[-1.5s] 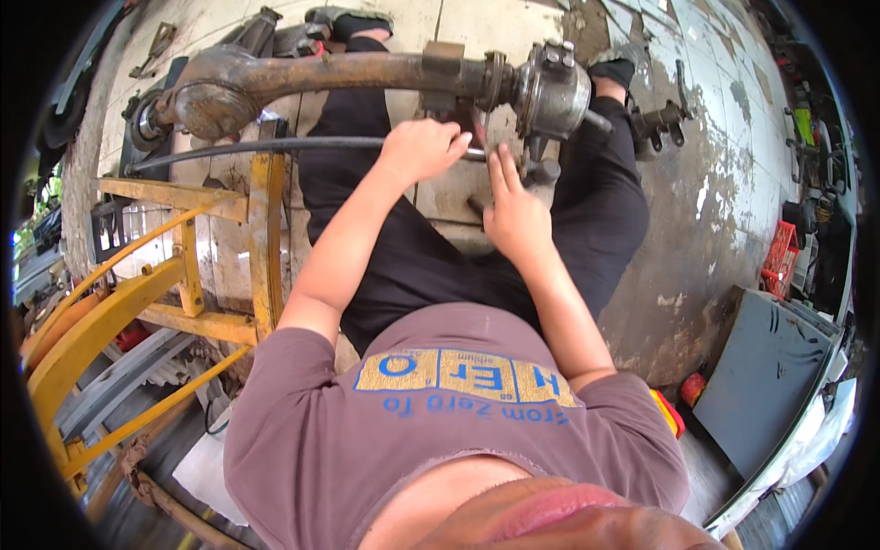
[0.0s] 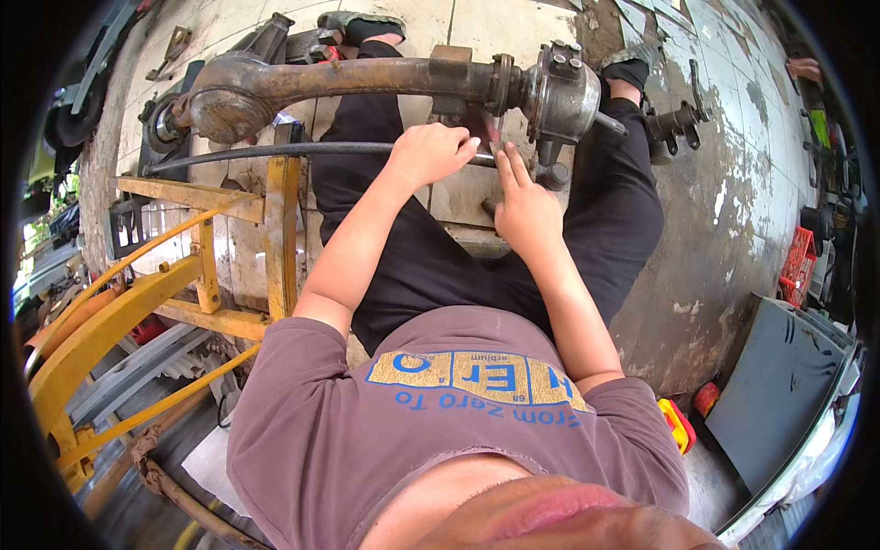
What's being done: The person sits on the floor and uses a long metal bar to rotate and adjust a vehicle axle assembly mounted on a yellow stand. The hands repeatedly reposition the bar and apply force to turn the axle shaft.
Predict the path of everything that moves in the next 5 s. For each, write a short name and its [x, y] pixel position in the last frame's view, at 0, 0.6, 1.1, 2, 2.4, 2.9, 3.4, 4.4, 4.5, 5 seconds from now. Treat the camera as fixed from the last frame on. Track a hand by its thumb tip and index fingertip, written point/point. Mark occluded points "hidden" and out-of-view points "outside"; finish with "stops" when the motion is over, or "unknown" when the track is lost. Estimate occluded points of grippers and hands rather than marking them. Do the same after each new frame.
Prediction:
strip of brown sandpaper: [502, 146] [507, 160] [510, 149] [513, 154] [513, 146] [524, 184] [536, 166] [521, 228] [517, 234] [505, 159]
left hand: [474, 141]/[457, 145] [475, 144]/[458, 148] [476, 142]/[456, 146] [479, 142]/[456, 147] [483, 145]/[462, 151] [482, 146]/[463, 146] [490, 215]/[491, 184] [464, 205]/[474, 203] [469, 209]/[479, 205] [503, 165]/[508, 142]
right hand: [511, 202]/[506, 153] [512, 221]/[511, 170] [510, 205]/[510, 155] [511, 215]/[510, 165] [515, 198]/[511, 149] [532, 218]/[518, 163] [533, 180]/[534, 161] [544, 238]/[522, 219] [558, 225]/[547, 202] [521, 187]/[512, 150]

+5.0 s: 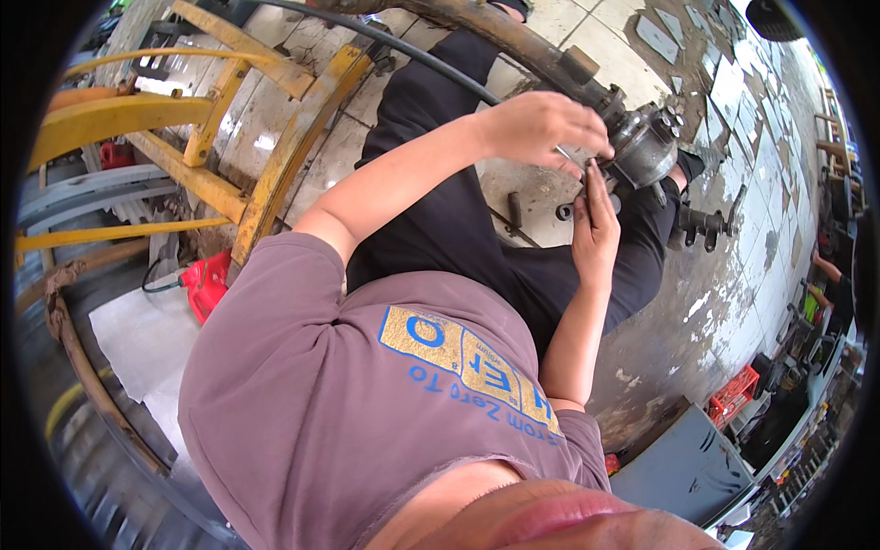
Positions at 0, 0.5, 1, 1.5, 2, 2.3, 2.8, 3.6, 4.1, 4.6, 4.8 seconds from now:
strip of brown sandpaper: [583, 168] [574, 152] [571, 143] [565, 146] [552, 149] [549, 138] [547, 149] [547, 150] [549, 145] [556, 140] [557, 142]
left hand: [582, 171]/[599, 156] [545, 116]/[543, 108] [545, 113]/[543, 104] [544, 114]/[542, 106] [532, 109]/[535, 104] [529, 106]/[531, 99] [528, 107]/[529, 99] [529, 116]/[529, 107] stops
right hand: [577, 198]/[590, 164] [553, 196]/[577, 156] [553, 190]/[570, 147] [546, 195]/[564, 150] [535, 197]/[549, 154] [528, 191]/[546, 147] [526, 201]/[544, 158] [524, 199]/[545, 154] [527, 196]/[546, 150] [536, 188]/[556, 144] [533, 191]/[554, 148]

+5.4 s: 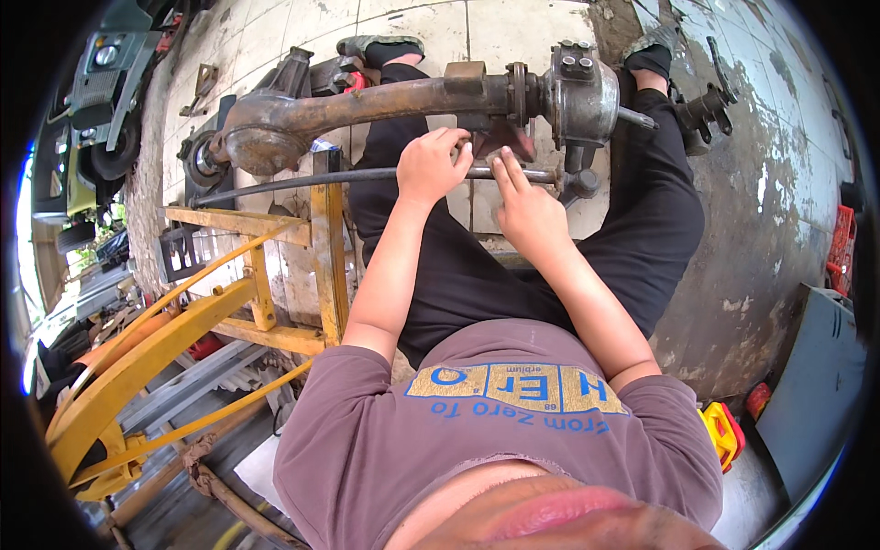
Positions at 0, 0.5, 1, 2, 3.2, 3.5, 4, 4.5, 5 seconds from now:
strip of brown sandpaper: [498, 154] [497, 149] [503, 158] [507, 161] [505, 152] [509, 155] [515, 152] [510, 151] [504, 155]
right hand: [510, 210]/[500, 159] [508, 202]/[498, 151] [516, 214]/[504, 165] [517, 214]/[509, 166] [516, 202]/[509, 155] [520, 205]/[513, 156] [526, 202]/[516, 152] [519, 201]/[511, 152] [515, 209]/[508, 161]

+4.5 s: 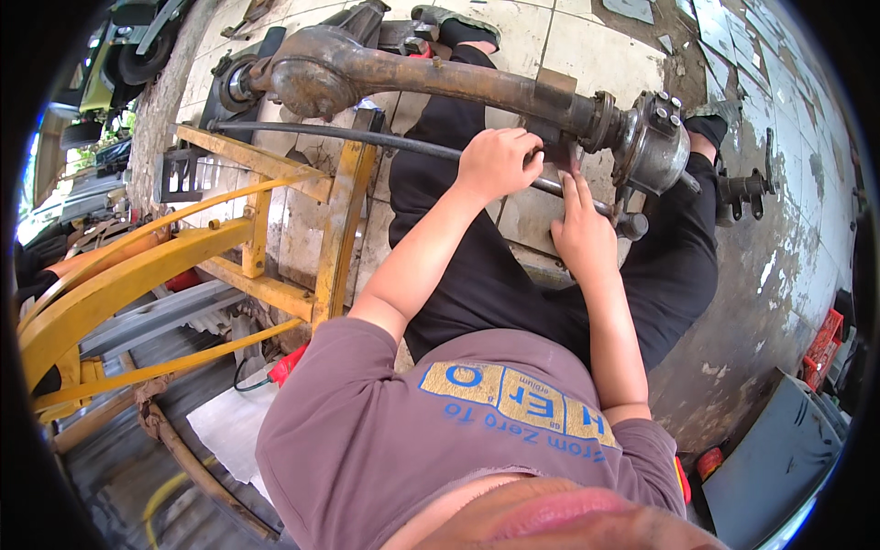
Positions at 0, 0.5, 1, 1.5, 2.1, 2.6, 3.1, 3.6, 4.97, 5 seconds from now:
strip of brown sandpaper: [569, 173] [563, 175] [557, 177] [557, 177] [554, 167] [559, 164] [572, 174] [590, 190] [556, 166] [562, 167]
right hand: [563, 223]/[570, 174] [556, 229]/[564, 182] [552, 230]/[559, 182] [555, 231]/[558, 188] [551, 222]/[554, 179] [554, 215]/[560, 168] [561, 224]/[571, 178] [579, 241]/[592, 197] [558, 220]/[561, 176] [559, 218]/[562, 174]

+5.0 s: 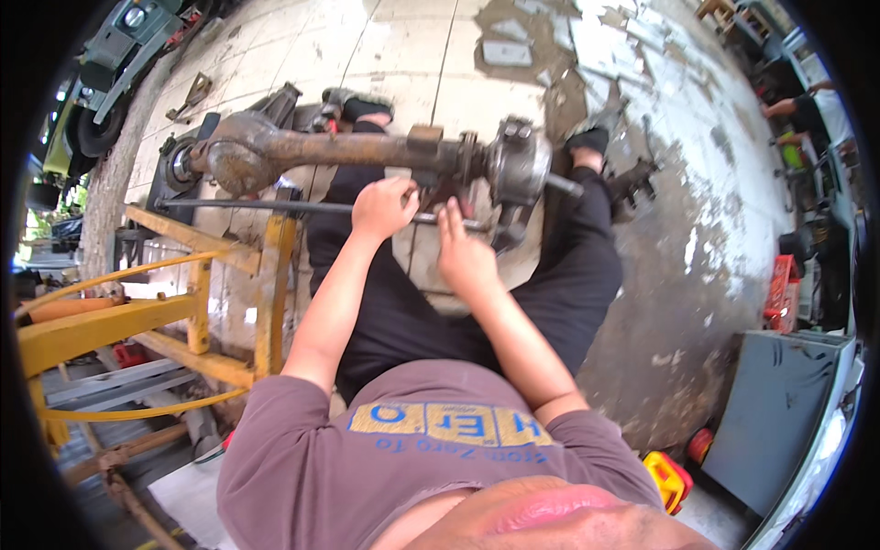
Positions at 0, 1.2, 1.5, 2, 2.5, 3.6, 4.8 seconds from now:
strip of brown sandpaper: [444, 205] [470, 220] [469, 224] [469, 226] [464, 225] [453, 224] [446, 228]
left hand: [414, 194]/[413, 189] [426, 201]/[420, 201] [428, 204]/[421, 205] [430, 209]/[424, 206] [429, 209]/[424, 205] [426, 205]/[421, 199] [420, 205]/[422, 199]
right hand: [451, 250]/[446, 210] [475, 272]/[471, 224] [468, 273]/[466, 229] [468, 274]/[465, 231] [466, 274]/[460, 231] [456, 269]/[449, 229] [452, 276]/[442, 234]

